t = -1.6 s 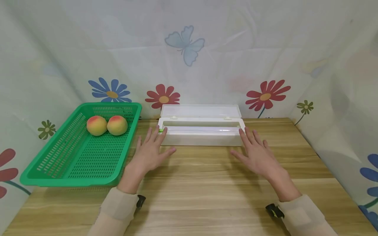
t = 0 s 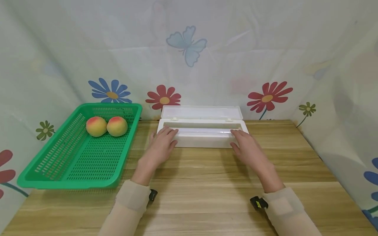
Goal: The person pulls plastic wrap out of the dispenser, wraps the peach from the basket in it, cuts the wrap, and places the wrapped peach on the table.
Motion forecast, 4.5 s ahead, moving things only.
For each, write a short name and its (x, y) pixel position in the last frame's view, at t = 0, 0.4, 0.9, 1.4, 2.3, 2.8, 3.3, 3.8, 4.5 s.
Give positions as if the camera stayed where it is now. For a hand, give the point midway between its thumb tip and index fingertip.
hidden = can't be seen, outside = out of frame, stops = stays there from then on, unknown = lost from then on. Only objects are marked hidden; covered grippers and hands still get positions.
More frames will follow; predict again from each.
left hand: (181, 136) (181, 135) (179, 134) (179, 134) (179, 133) (178, 131) (177, 128) (177, 127) (178, 131)
right hand: (233, 137) (232, 136) (233, 134) (234, 135) (235, 131) (236, 129) (237, 128) (236, 127) (233, 132)

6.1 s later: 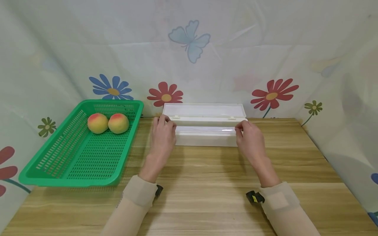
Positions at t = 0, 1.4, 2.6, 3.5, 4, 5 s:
left hand: (178, 126) (177, 118) (176, 119) (177, 121) (177, 122) (176, 125)
right hand: (238, 128) (241, 123) (246, 124) (250, 125) (252, 126) (254, 128)

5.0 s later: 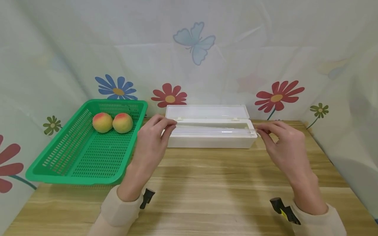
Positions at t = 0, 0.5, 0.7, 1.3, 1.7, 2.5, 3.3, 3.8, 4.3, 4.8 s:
clear plastic wrap sheet: (213, 129) (213, 130) (213, 130) (214, 132) (214, 133) (214, 140) (212, 154) (211, 157) (210, 161) (208, 163)
left hand: (179, 125) (178, 128) (178, 129) (178, 130) (177, 132) (178, 143) (181, 166) (177, 172) (177, 178) (179, 179)
right hand: (258, 130) (260, 133) (260, 134) (263, 138) (266, 140) (263, 150) (249, 170) (248, 174) (247, 179) (241, 183)

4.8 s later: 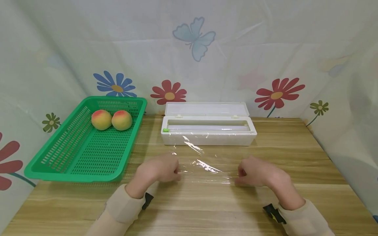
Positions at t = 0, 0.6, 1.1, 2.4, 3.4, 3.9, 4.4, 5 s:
yellow and red peach: (122, 120) (122, 120) (122, 120) (122, 120) (123, 122) (124, 115) (130, 105) (152, 112)
left hand: (178, 177) (181, 175) (169, 150) (129, 114) (132, 119) (132, 111) (139, 101) (158, 108)
right hand: (240, 180) (243, 166) (254, 132) (249, 136) stops

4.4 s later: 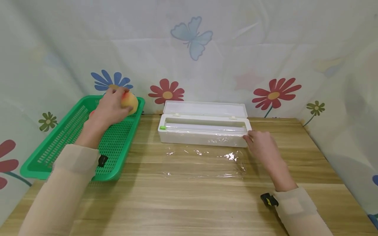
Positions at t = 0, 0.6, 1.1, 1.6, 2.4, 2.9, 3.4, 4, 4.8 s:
clear plastic wrap sheet: (204, 159) (204, 159) (204, 159) (204, 159) (204, 159) (204, 159) (204, 159) (210, 156) (210, 153)
yellow and red peach: (127, 104) (148, 110) (160, 115) (181, 127) (204, 157) (206, 162) (206, 162) (205, 161) (205, 156)
left hand: (136, 100) (155, 108) (166, 114) (187, 126) (211, 156) (213, 161) stops
right hand: (246, 136) (246, 136) (247, 136) (247, 135) (247, 136) (247, 136) (231, 162) (226, 174) (223, 166)

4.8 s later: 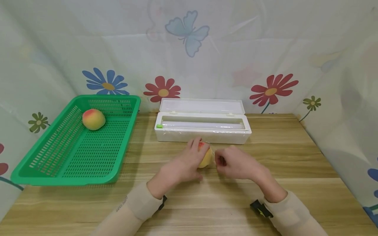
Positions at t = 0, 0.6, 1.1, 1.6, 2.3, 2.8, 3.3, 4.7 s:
clear plastic wrap sheet: (207, 152) (207, 150) (206, 147) (203, 144) (201, 142) (199, 139) (199, 138) (201, 133)
yellow and red peach: (202, 155) (202, 151) (202, 149) (201, 144) (200, 142) (198, 140) (198, 139) (200, 132)
left hand: (209, 161) (206, 151) (205, 149) (203, 143) (201, 136) (200, 132) (199, 131) (202, 134)
right hand: (221, 164) (222, 159) (219, 154) (213, 156) (210, 146) (206, 144) (206, 141) (207, 134)

